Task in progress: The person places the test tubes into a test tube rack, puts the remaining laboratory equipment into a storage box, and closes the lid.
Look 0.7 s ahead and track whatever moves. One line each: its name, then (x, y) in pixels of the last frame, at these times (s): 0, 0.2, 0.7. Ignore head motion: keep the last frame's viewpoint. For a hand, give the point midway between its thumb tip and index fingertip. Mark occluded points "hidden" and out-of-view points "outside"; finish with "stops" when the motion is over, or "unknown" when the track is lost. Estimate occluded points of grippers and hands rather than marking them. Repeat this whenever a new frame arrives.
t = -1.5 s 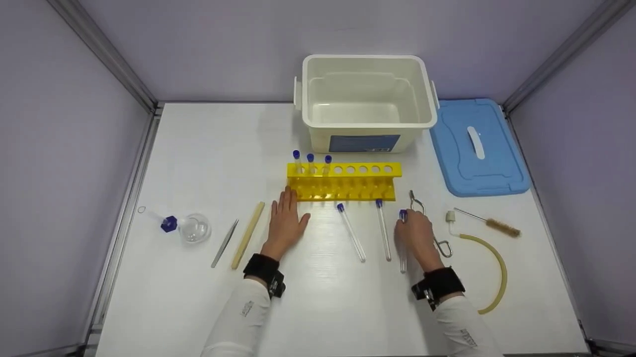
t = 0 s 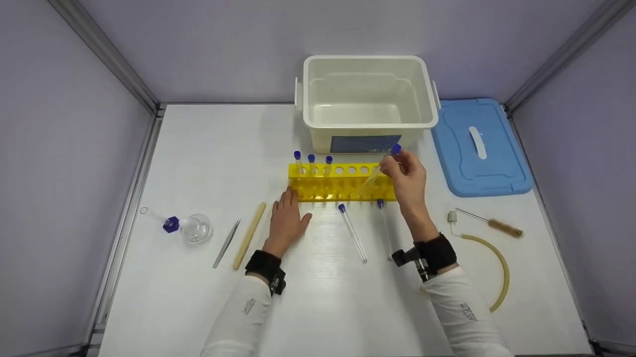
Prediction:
clear test tube with blue cap: (381, 168) (373, 162) (357, 155)
right hand: (387, 154) (383, 149) (368, 147)

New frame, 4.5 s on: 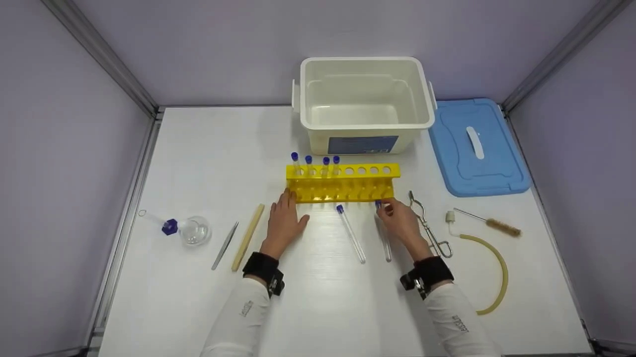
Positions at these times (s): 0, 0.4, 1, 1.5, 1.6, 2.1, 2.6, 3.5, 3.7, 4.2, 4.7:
clear test tube with blue cap: (384, 231) (384, 231) (383, 230) (383, 229) (382, 228) (382, 208) (379, 181) (363, 163) (361, 161) (355, 158) (350, 167)
right hand: (380, 203) (376, 205) (380, 205) (380, 206) (379, 206) (377, 186) (379, 164) (368, 148) (366, 147) (359, 146) (354, 153)

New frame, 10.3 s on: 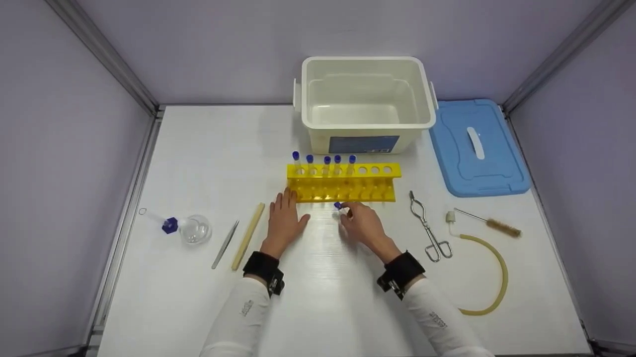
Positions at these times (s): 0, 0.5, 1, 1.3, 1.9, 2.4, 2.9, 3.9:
clear test tube with blue cap: (349, 227) (358, 211) (369, 190) (373, 180) (373, 169) (372, 164) (368, 161) (364, 174)
right hand: (342, 209) (351, 195) (365, 173) (373, 161) (376, 154) (376, 150) (373, 148) (367, 161)

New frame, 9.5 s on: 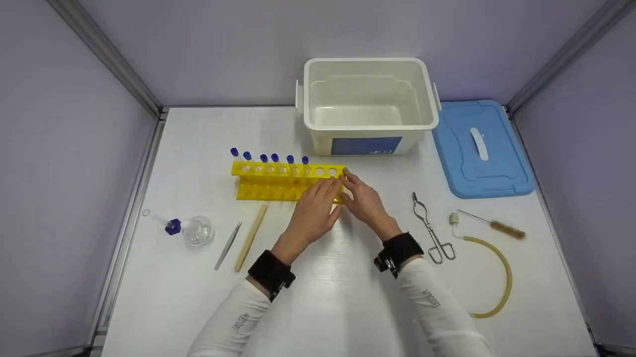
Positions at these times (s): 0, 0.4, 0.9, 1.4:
right hand: (341, 184) (344, 184) (359, 182) (365, 172)

